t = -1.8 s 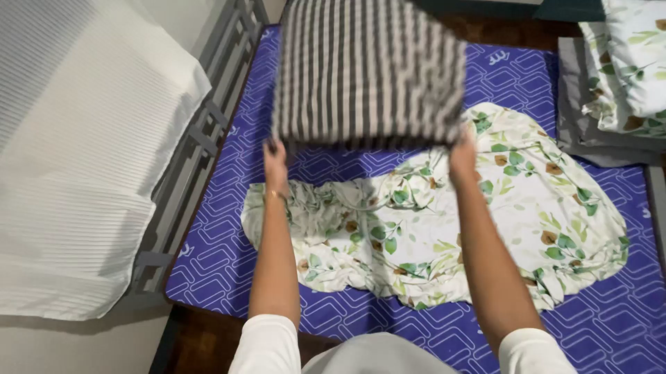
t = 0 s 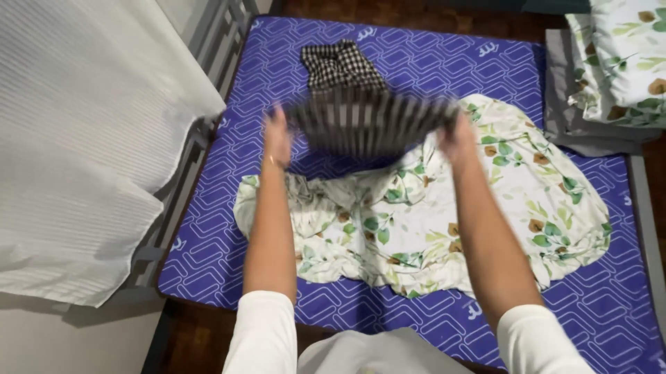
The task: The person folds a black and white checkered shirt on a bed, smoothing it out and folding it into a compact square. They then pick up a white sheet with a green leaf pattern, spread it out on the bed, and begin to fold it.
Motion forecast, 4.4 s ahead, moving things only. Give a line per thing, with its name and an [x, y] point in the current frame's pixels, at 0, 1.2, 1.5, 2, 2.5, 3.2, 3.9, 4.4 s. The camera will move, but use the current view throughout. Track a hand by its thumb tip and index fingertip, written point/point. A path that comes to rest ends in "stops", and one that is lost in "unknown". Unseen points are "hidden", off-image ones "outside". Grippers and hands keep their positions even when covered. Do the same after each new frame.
black and white checkered cloth: [359, 116] [336, 172] [339, 179] [342, 181] [341, 180] [354, 184] [353, 175] [349, 182]
left hand: [281, 133]/[275, 114] [301, 274]/[292, 274] [301, 286]/[297, 286] [290, 208]/[287, 208] [290, 186]/[283, 189] [309, 184]/[301, 187] [311, 175]/[303, 178] [302, 198]/[295, 203]
right hand: [460, 117]/[449, 121] [415, 272]/[412, 263] [409, 291]/[406, 283] [389, 202]/[391, 200] [390, 173]/[394, 176] [414, 189]/[417, 192] [415, 184]/[415, 187] [413, 208]/[412, 212]

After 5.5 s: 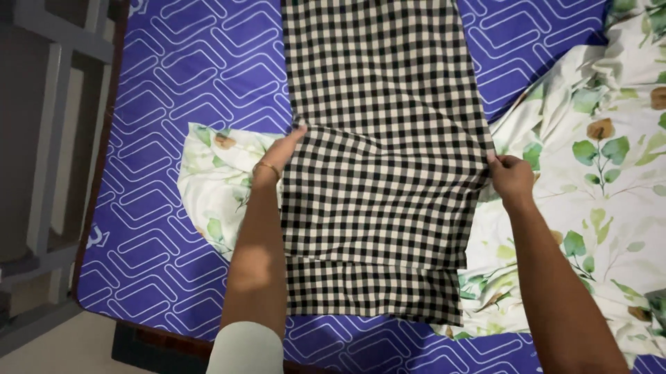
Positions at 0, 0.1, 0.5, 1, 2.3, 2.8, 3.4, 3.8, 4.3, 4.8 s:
black and white checkered cloth: [383, 145] [383, 147] [383, 149] [403, 135] [384, 165] [392, 175] [398, 175] [395, 176] [401, 176] [391, 172]
left hand: [311, 127]/[299, 142] [313, 133]/[302, 147] [318, 146]/[304, 137] [347, 159]/[341, 156] [300, 172]/[291, 148] [298, 178]/[305, 175] [323, 175]/[323, 172] [294, 165]/[298, 168] [327, 152]/[309, 169] [298, 196]/[305, 192]
right hand: [491, 160]/[496, 159] [485, 158]/[496, 155] [432, 162]/[436, 159] [359, 151]/[360, 149] [483, 166]/[494, 168] [508, 171]/[511, 174] [479, 173]/[488, 179] [512, 179]/[514, 185] [495, 169]/[496, 179] [485, 190]/[487, 190]

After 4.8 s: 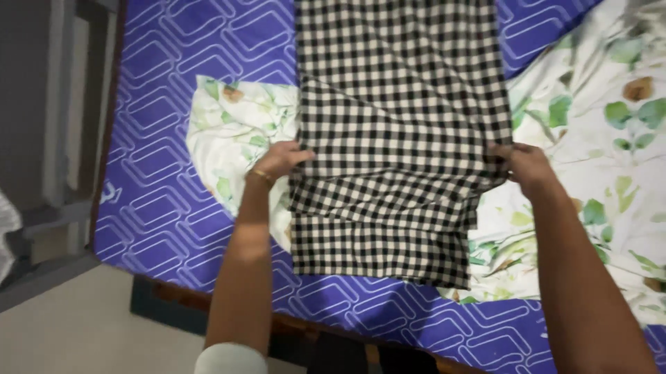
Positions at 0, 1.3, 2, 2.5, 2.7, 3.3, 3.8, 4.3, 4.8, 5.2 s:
black and white checkered cloth: [398, 135] [393, 154] [426, 188] [422, 168] [423, 170] [429, 167] [422, 165] [412, 171] [418, 188] [437, 239]
left hand: [303, 158]/[310, 154] [324, 172]/[312, 175] [405, 183]/[400, 189] [423, 195]/[414, 188] [392, 149]/[391, 160] [369, 87]/[363, 103] [353, 59]/[347, 52] [381, 73]/[382, 69] [415, 111]/[431, 74] [393, 96]/[486, 34]
right hand: [493, 156]/[495, 157] [478, 177]/[477, 176] [380, 138]/[415, 121] [441, 125]/[440, 96] [441, 115]/[429, 102] [427, 106]/[445, 71] [396, 82]/[406, 89] [393, 87]/[399, 74] [451, 60]/[439, 50] [617, 162]/[564, 162]

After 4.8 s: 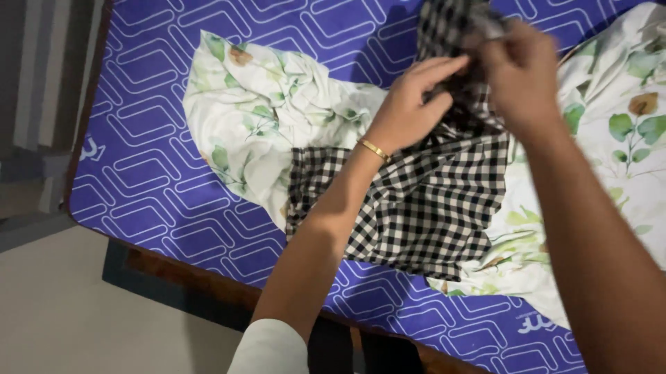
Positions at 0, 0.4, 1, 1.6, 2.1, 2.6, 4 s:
black and white checkered cloth: [432, 177] [460, 228] outside [626, 364] outside [654, 282] [406, 334]
left hand: [441, 97]/[465, 58] [435, 74]/[554, 16] [522, 147]/[481, 127] outside unknown
right hand: [488, 46]/[476, 35] [662, 168]/[603, 162] unknown

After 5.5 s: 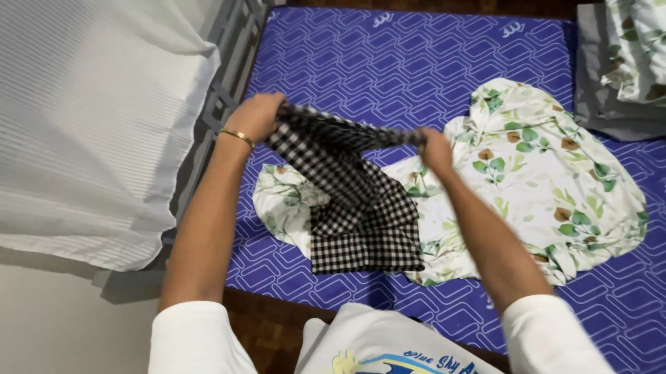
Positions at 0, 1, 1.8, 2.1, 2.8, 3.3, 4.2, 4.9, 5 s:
black and white checkered cloth: [359, 192] [357, 184] [347, 120] [353, 157] [343, 116] [355, 178] [361, 195] stops
left hand: [273, 112]/[282, 106] [291, 167]/[292, 166] [274, 53]/[270, 39] [295, 160]/[296, 159] [266, 69]/[262, 51] [305, 209]/[305, 201] [319, 272]/[318, 260] [319, 259]/[311, 261] [318, 258]/[307, 263]
right hand: [420, 146]/[417, 136] [440, 160]/[434, 165] [422, 37]/[416, 19] [415, 152]/[416, 155] [420, 38]/[416, 21] [413, 194]/[412, 186] [426, 264]/[421, 248] [416, 254]/[423, 252] [415, 251]/[429, 247]

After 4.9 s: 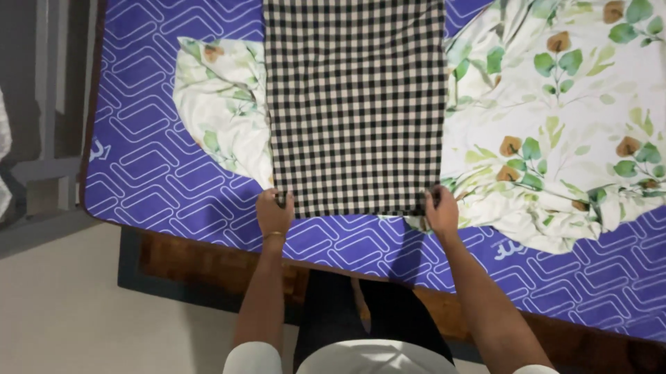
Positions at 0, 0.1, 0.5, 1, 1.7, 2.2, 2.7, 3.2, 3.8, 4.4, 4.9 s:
black and white checkered cloth: [356, 104] [357, 104] [356, 114] [355, 117] [354, 117] [351, 84] outside [360, 103] [361, 98] [362, 56] [363, 37]
left hand: [291, 196]/[280, 196] [290, 192]/[275, 195] [297, 204]/[283, 207] [299, 198]/[287, 197] [281, 192]/[267, 187] [257, 131]/[255, 127] outside [284, 211]/[284, 204] [286, 186]/[281, 166] [264, 69]/[252, 69] outside
right hand: [427, 194]/[434, 189] [425, 189]/[443, 182] [419, 197]/[428, 200] [423, 192]/[443, 187] [433, 181]/[438, 177] [461, 119]/[464, 119] unknown

